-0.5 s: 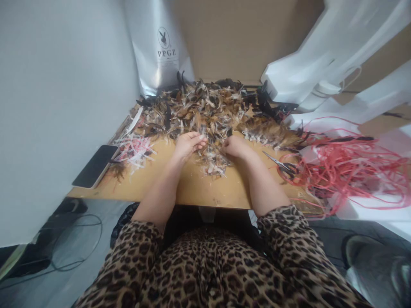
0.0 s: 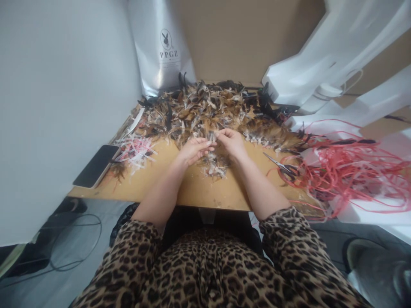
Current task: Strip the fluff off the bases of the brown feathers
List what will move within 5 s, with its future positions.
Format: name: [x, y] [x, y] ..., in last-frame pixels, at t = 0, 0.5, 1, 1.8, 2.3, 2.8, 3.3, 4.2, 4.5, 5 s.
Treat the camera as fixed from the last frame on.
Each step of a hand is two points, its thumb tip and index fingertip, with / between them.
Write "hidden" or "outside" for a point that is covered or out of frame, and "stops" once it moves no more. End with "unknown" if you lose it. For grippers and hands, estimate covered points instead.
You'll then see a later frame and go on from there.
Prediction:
bunch of brown feathers: [209, 134] [206, 133] [209, 133] [209, 133] [202, 129] [201, 129] [207, 132] stops
single brown feather: hidden hidden hidden hidden [212, 153] [214, 145] [212, 142] hidden hidden hidden
left hand: [212, 143]/[212, 144] [206, 141]/[208, 140] [209, 142]/[210, 142] [213, 144]/[212, 145] [205, 135]/[203, 138] [204, 134]/[203, 137] [209, 141]/[207, 142] [206, 137]/[204, 138] [208, 140]/[208, 140] [209, 141]/[209, 141]
right hand: [215, 133]/[217, 137] [211, 138]/[210, 137] [211, 137]/[215, 139] [210, 137]/[214, 140] [217, 158]/[214, 157] [220, 147]/[218, 148] [220, 147]/[217, 147] [210, 137]/[213, 138] [210, 138]/[213, 136] [211, 136]/[216, 139]

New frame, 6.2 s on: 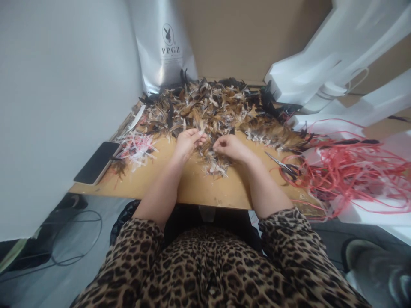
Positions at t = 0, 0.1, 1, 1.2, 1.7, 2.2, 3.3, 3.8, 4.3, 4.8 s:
bunch of brown feathers: [201, 126] [200, 125] [198, 125] [202, 127] [210, 134] [207, 128] [208, 130] [199, 125] stops
single brown feather: hidden [211, 152] [216, 137] [218, 134] [217, 133] hidden hidden hidden hidden hidden
single brown feather: hidden hidden hidden hidden hidden hidden hidden hidden [207, 140] [218, 131]
left hand: [205, 132]/[203, 135] [203, 131]/[202, 134] [202, 130]/[201, 133] [205, 133]/[204, 135] [211, 143]/[215, 140] [210, 136]/[209, 137] [212, 139]/[211, 140] [205, 131]/[203, 135] stops
right hand: [215, 149]/[214, 150] [216, 153]/[213, 153] [216, 140]/[217, 141] [219, 132]/[223, 134] [218, 130]/[220, 131] [213, 132]/[212, 136] [212, 133]/[214, 136] [212, 138]/[211, 138] [209, 145]/[206, 146] [222, 129]/[225, 131]

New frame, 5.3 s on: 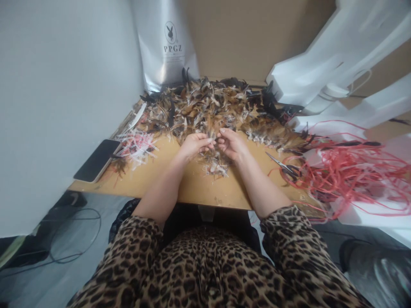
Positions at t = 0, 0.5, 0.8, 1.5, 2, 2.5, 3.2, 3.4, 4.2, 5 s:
bunch of brown feathers: [210, 132] [209, 128] [209, 129] [204, 126] [209, 128] [210, 128] [210, 128] [210, 129] [211, 130] [206, 127]
left hand: [213, 140]/[212, 141] [211, 137]/[211, 139] [213, 139]/[212, 140] [207, 134]/[204, 136] [211, 137]/[211, 138] [212, 138]/[210, 140] [214, 140]/[212, 140] [214, 141]/[214, 140] [214, 142]/[214, 143] [209, 136]/[207, 137]
right hand: [219, 129]/[222, 132] [213, 134]/[216, 137] [212, 135]/[216, 138] [208, 138]/[212, 135] [212, 134]/[216, 136] [212, 134]/[214, 135] [211, 135]/[214, 136] [211, 135]/[215, 137] [212, 136]/[214, 138] [212, 139]/[211, 136]

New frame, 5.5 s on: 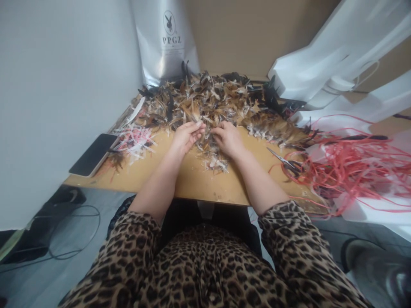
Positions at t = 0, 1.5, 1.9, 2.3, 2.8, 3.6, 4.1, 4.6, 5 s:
bunch of brown feathers: [195, 115] [207, 122] [206, 122] [209, 125] [204, 121] [208, 122] [206, 120] stops
left hand: [202, 123]/[201, 125] [209, 131]/[208, 134] [208, 132]/[207, 134] [212, 135]/[209, 138] [206, 130]/[205, 131] [209, 131]/[209, 132] stops
right hand: [214, 134]/[209, 132] [215, 124]/[219, 129] [215, 124]/[219, 129] [214, 124]/[217, 129] [207, 136]/[210, 138] [211, 126]/[214, 128] [212, 126]/[212, 126] [212, 124]/[213, 128] [212, 125]/[215, 128]

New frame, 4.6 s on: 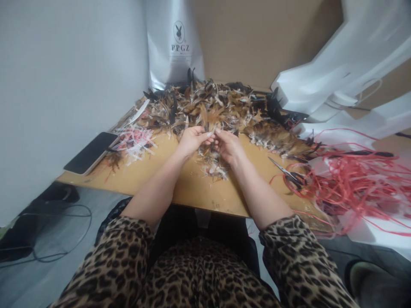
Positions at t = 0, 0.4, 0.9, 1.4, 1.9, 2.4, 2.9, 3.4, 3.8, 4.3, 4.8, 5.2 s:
bunch of brown feathers: [209, 121] [209, 123] [209, 125] [209, 125] [209, 127] [195, 115] [195, 115] [205, 124] [211, 129] [208, 123] stops
single brown feather: hidden hidden hidden hidden hidden hidden [210, 136] [220, 130] [217, 130] hidden hidden hidden
left hand: [214, 133]/[210, 135] [212, 135]/[212, 136] [213, 137]/[210, 139] [213, 138]/[211, 140] [213, 139]/[212, 141] [201, 124]/[199, 127] [200, 125]/[199, 127] [207, 134]/[207, 134] [212, 140]/[215, 138] [210, 134]/[212, 134] [208, 136]/[211, 134] [213, 136]/[211, 138]
right hand: [215, 129]/[215, 134] [215, 130]/[217, 134] [212, 132]/[216, 134] [212, 132]/[216, 134] [212, 135]/[214, 136] [215, 141]/[212, 141] [212, 137]/[210, 137] [221, 126]/[224, 127] [218, 126]/[220, 128] [217, 128]/[217, 129] [215, 130]/[217, 134] [214, 130]/[218, 134]

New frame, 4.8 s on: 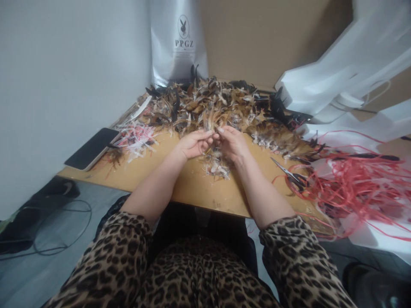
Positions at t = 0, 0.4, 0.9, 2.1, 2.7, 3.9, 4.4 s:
bunch of brown feathers: [211, 122] [212, 124] [210, 124] [203, 115] [205, 119] [210, 122] [211, 124]
single brown feather: hidden hidden hidden [212, 137] [224, 131] [217, 127] hidden
left hand: [211, 134]/[214, 132] [216, 134]/[214, 136] [215, 135]/[213, 138] [209, 126]/[206, 131] [210, 129]/[210, 132] [213, 132]/[213, 134] [215, 135]/[214, 137]
right hand: [218, 128]/[220, 132] [217, 128]/[221, 133] [215, 129]/[217, 132] [215, 142]/[210, 141] [226, 125]/[229, 127] [218, 128]/[220, 132] [214, 130]/[218, 132]

